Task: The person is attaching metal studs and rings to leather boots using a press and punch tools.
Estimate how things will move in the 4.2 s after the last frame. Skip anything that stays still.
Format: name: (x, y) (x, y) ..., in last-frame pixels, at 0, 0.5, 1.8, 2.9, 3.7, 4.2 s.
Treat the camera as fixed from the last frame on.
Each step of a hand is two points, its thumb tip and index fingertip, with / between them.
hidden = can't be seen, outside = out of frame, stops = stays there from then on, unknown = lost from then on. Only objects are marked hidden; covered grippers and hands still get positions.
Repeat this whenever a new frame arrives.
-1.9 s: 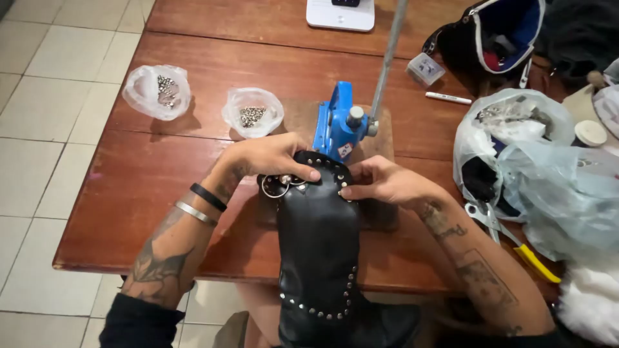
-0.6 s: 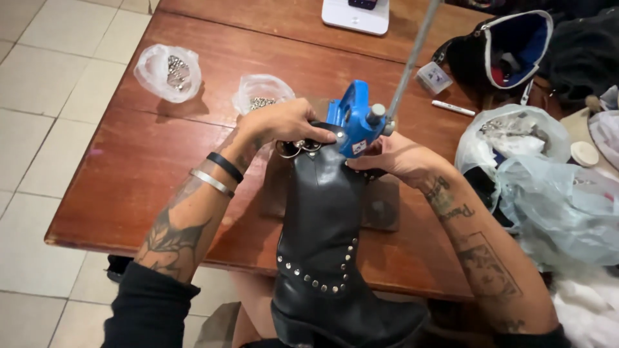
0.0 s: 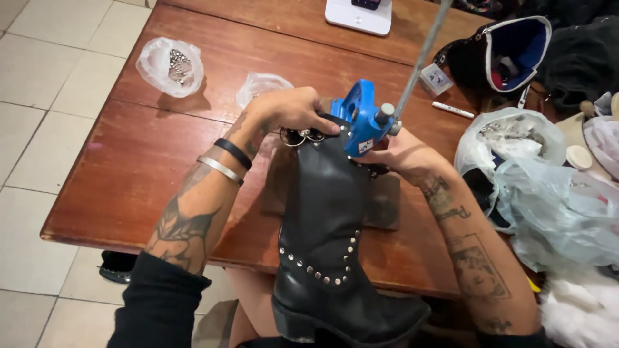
black studded leather boot: (324, 235) (325, 240) (320, 234) (323, 231) (314, 286) outside
blue hand press's metal lever: (424, 56) (424, 56) (452, 107) (456, 51) (435, 51) (435, 51)
left hand: (337, 134)/(318, 132) (344, 160)/(347, 137) (345, 171)/(345, 150) (347, 167)/(347, 137) (313, 251)/(325, 228) outside
right hand: (358, 161)/(356, 144) (357, 161)/(351, 144) (530, 99)/(530, 118) (579, 34)/(590, 19) (374, 249)/(364, 243) (271, 136)/(262, 129)

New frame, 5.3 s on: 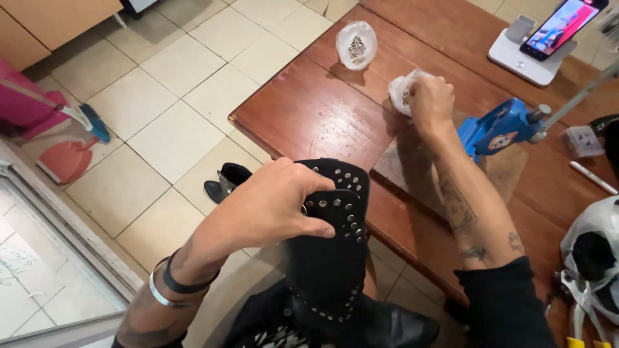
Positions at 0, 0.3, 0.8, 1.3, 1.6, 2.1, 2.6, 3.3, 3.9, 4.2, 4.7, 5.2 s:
black studded leather boot: (327, 266) (321, 275) (322, 278) (321, 291) (327, 307) (324, 322) (321, 329) (313, 330) (316, 307) (289, 261) (264, 183) hidden
left hand: (329, 234)/(322, 200) (327, 243)/(322, 209) (327, 252)/(320, 217) (328, 259)/(331, 226) (342, 266)/(325, 250) (341, 278)/(335, 263) (340, 288)/(338, 265) (331, 288)/(330, 264) (310, 283)/(297, 274) (278, 252)/(262, 251) (263, 203)/(268, 199) unknown
right hand: (410, 95)/(410, 92) (411, 95)/(407, 90) (413, 94)/(415, 88) (368, 194)/(362, 185) (355, 244)/(353, 234) (352, 260)/(353, 251) (358, 270)/(358, 266) (352, 291)/(348, 274) (332, 270)/(346, 254) (346, 133)/(343, 115) (355, 46)/(353, 45) (352, 42)/(353, 39)

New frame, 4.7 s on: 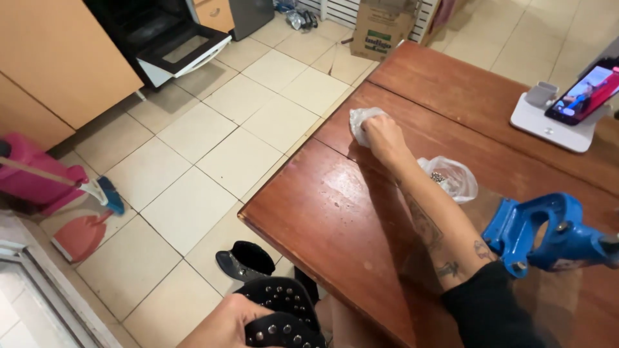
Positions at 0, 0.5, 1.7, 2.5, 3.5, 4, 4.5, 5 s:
black studded leather boot: (280, 319) hidden outside outside (464, 331) (467, 327) (468, 325) (471, 329)
right hand: (369, 133)/(367, 132) (367, 135)/(368, 133) outside outside (533, 302)/(535, 295) (537, 297)/(537, 285) (531, 275)/(539, 267) (532, 272)/(540, 264)

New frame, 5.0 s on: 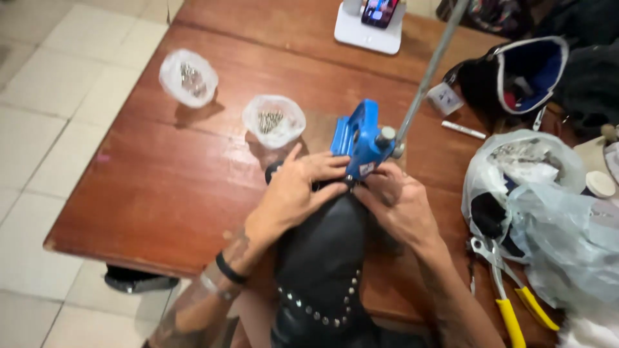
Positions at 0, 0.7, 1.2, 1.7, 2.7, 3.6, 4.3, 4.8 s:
black studded leather boot: (321, 259) (317, 268) (315, 273) (318, 271) (320, 271) outside outside outside
blue hand press's metal lever: (431, 70) (473, 76) (408, 240) (367, 276) (428, 98) stops
left hand: (344, 187)/(349, 170) (343, 193)/(346, 178) (342, 199)/(344, 180) (344, 198)/(346, 178) (336, 192)/(339, 172) outside outside outside
right hand: (361, 185)/(366, 174) (596, 21)/(534, 20) (497, 292)/(523, 271) outside/(370, 346) (367, 197)/(360, 195) outside outside outside

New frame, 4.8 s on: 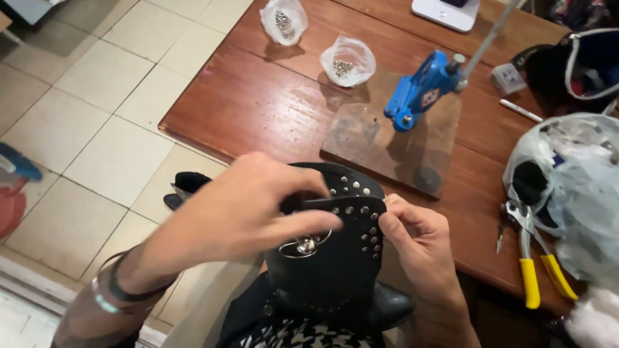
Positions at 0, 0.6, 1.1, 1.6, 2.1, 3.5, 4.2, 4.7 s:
black studded leather boot: (331, 259) (311, 248) (276, 234) (265, 272) (283, 283) (310, 300) (304, 301) (303, 301)
left hand: (331, 228)/(328, 201) (315, 222)/(313, 206) (262, 244)/(259, 229) (268, 240)/(259, 228) (292, 248)/(299, 225) (310, 253)/(299, 236) (305, 260)/(301, 241) (304, 264)/(299, 247)
right hand: (380, 219)/(373, 228) (362, 187)/(355, 170) (355, 47)/(356, 46) (355, 45)/(359, 47) (342, 167)/(334, 157) (332, 236)/(350, 213) (329, 239)/(333, 219) (328, 239)/(338, 219)

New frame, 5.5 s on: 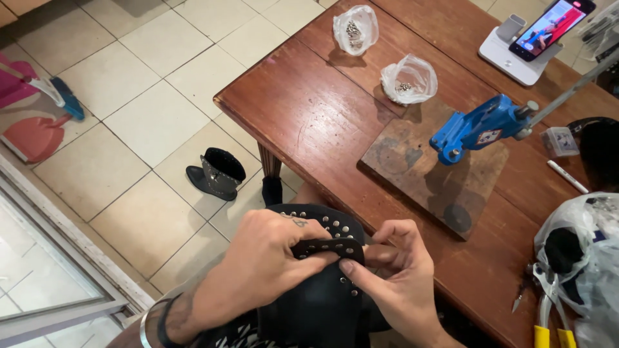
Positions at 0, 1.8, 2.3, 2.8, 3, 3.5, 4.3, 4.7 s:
black studded leather boot: (314, 295) (270, 207) (291, 226) (358, 276) (355, 269) (342, 271) (334, 274) (365, 279)
small silver stud cap: hidden hidden hidden (389, 268) (398, 284) (398, 294) (394, 297) hidden
left hand: (332, 256)/(334, 238) (264, 222)/(265, 215) (288, 226)/(292, 215) (380, 266)/(377, 268) (390, 279)/(383, 275) (394, 304)/(370, 296) (389, 309)/(367, 303) (414, 261)/(410, 255)
right hand: (349, 263)/(377, 236) (365, 15)/(365, 16) (375, 17)/(374, 23) (393, 285)/(397, 272) (404, 292)/(409, 281) (405, 302)/(411, 291) (399, 302)/(406, 293) (448, 274)/(442, 217)

